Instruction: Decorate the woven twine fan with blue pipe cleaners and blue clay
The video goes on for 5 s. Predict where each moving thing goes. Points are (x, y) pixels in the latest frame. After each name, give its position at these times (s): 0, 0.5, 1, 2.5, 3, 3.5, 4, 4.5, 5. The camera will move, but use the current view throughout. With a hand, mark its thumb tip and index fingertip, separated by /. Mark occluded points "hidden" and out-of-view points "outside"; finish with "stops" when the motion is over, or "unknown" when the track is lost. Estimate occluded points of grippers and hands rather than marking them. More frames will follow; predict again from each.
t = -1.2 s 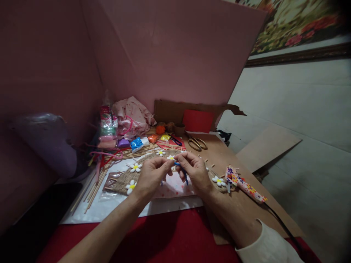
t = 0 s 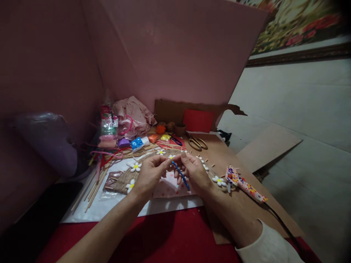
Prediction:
thin blue clay strip: (174, 164) (168, 164) (162, 158) (165, 155) stops
left hand: (175, 159)/(173, 166) (167, 153)/(165, 160) (160, 152)/(158, 155) (162, 153)/(166, 156) (162, 153)/(164, 156) (161, 153)/(163, 155) stops
right hand: (181, 152)/(173, 160) (180, 150)/(172, 162) (173, 166)/(174, 160) (172, 164)/(173, 160) (173, 160)/(173, 162) (171, 163)/(173, 160) stops

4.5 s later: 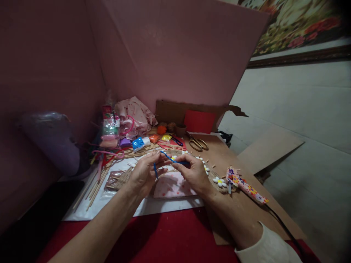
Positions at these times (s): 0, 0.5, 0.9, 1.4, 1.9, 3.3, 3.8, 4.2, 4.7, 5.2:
right hand: (172, 164)/(174, 164) (173, 164)/(171, 158) (175, 161)/(173, 159) (176, 161)/(173, 158) (175, 161)/(174, 161) (177, 159)/(173, 154) (177, 157)/(173, 160) (175, 162)/(175, 162) (178, 157)/(177, 163) (176, 160)/(172, 159)

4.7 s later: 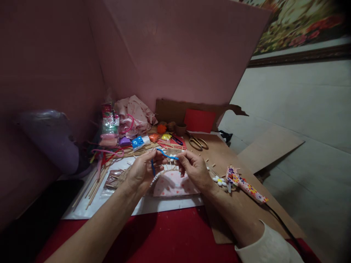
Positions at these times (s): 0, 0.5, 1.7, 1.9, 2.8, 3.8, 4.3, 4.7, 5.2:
right hand: (178, 156)/(177, 162) (176, 159)/(172, 158) (177, 160)/(174, 159) (178, 159)/(175, 159) (172, 164)/(173, 163) (174, 164)/(172, 153) (175, 161)/(176, 161) stops

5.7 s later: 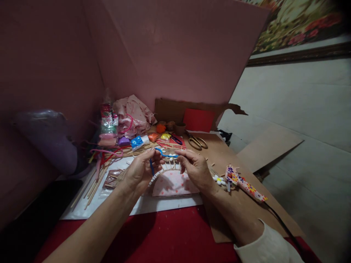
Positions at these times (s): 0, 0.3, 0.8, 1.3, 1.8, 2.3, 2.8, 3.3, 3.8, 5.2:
right hand: (178, 157)/(173, 152) (176, 158)/(172, 157) (176, 158)/(171, 153) (178, 155)/(175, 157) (174, 161)/(174, 160) (175, 159)/(174, 159) (177, 156)/(175, 157) (174, 160)/(172, 156) (175, 160)/(173, 160) (176, 161)/(172, 161)

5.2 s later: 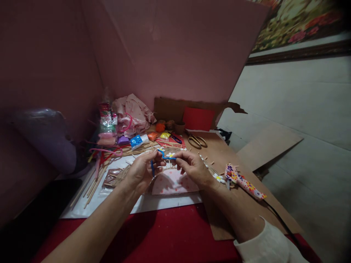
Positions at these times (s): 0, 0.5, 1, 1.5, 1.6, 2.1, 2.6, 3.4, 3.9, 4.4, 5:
right hand: (175, 159)/(171, 160) (174, 159)/(172, 162) (174, 160)/(172, 165) (174, 160)/(174, 168) (174, 159)/(175, 169) (174, 160)/(166, 159) (173, 166)/(172, 165) (174, 159)/(172, 163) (174, 157)/(169, 159) (174, 161)/(170, 158) (172, 164)/(171, 161)

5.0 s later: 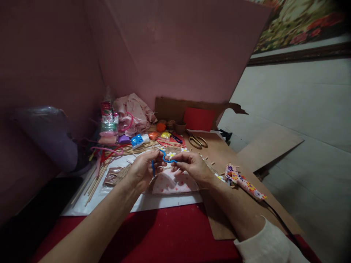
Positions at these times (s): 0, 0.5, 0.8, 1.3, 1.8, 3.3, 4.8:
left hand: (160, 152)/(162, 154) (160, 153)/(162, 154) (159, 153)/(162, 154) (159, 153)/(162, 154) (160, 153)/(163, 154) (160, 153)/(162, 153) (156, 146)/(159, 148)
right hand: (173, 163)/(172, 160) (173, 166)/(170, 162) (175, 163)/(169, 162) (174, 160)/(174, 163) (173, 162)/(175, 162) (177, 156)/(178, 153) (172, 164)/(173, 162)

